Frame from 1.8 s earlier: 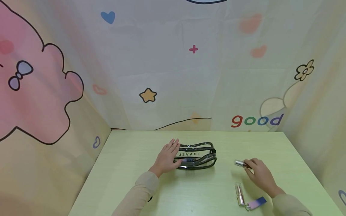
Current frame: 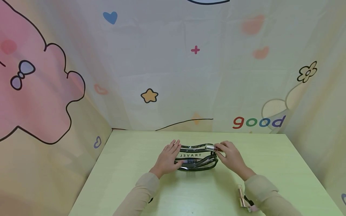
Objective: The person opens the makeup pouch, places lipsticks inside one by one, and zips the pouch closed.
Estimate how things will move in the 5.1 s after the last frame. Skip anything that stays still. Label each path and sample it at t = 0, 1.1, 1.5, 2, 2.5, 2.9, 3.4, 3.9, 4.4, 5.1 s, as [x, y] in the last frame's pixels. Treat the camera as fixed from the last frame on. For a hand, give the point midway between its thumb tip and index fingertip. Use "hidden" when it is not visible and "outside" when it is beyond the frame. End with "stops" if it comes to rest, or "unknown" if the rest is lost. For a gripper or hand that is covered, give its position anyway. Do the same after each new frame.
short silver-capped lipstick: [212, 148] [197, 152] [194, 153] [191, 155] [191, 156] [194, 158] [194, 159] [195, 159] [195, 159] hidden
right hand: [214, 147] [199, 151] [196, 152] [195, 152] [194, 153] [195, 153] [195, 153] [196, 154] stops

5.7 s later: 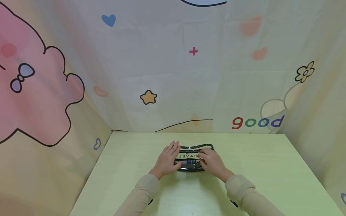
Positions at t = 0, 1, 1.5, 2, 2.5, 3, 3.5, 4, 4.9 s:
slim metallic gold lipstick: hidden hidden [241, 199] [241, 199] [241, 199] [241, 199] [241, 199] [241, 199] [234, 195]
right hand: [199, 155] [206, 156] [213, 157] [218, 161] [226, 167] [230, 172] [233, 177] [235, 182] [235, 186]

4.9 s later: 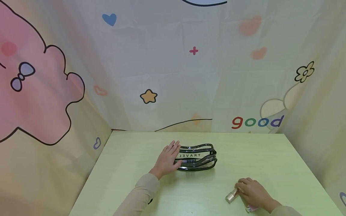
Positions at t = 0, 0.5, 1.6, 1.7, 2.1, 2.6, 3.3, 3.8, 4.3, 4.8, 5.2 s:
slim metallic gold lipstick: [234, 194] [232, 193] [233, 188] [233, 187] [232, 181] [231, 173] [230, 161] [228, 156] [221, 153] [211, 152] [203, 153]
right hand: [234, 185] [234, 186] [237, 183] [236, 182] [236, 177] [236, 170] [236, 159] [233, 155] [225, 152] [216, 150] [209, 150]

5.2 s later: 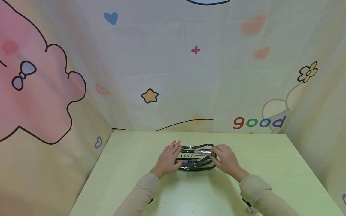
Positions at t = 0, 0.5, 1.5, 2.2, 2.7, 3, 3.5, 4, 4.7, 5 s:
slim metallic gold lipstick: [204, 153] [198, 154] [193, 156] [194, 158] [194, 158] [194, 158] [190, 157] [185, 159] stops
right hand: [210, 151] [204, 151] [197, 153] [197, 153] [197, 152] [197, 152] [198, 153] [198, 153] [199, 154] [202, 155]

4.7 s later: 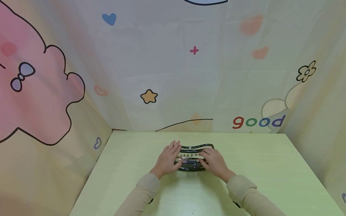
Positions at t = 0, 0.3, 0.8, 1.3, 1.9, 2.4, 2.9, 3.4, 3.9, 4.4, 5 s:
right hand: [199, 154] [201, 155] [207, 156] [217, 162] [229, 171] [238, 178] [245, 189] [248, 193] [249, 195] [252, 198] [253, 198]

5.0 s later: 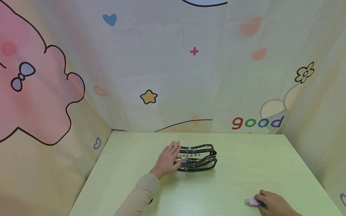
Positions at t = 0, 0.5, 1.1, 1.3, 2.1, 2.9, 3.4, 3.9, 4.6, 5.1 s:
pink and blue gradient lipstick: [255, 202] [252, 195] [247, 181] [244, 178] [232, 160] [220, 150] [210, 149] [202, 151] [192, 155] [190, 156]
right hand: [252, 198] [249, 190] [244, 178] [241, 175] [230, 157] [218, 149] [209, 148] [203, 150] [195, 152] [193, 153]

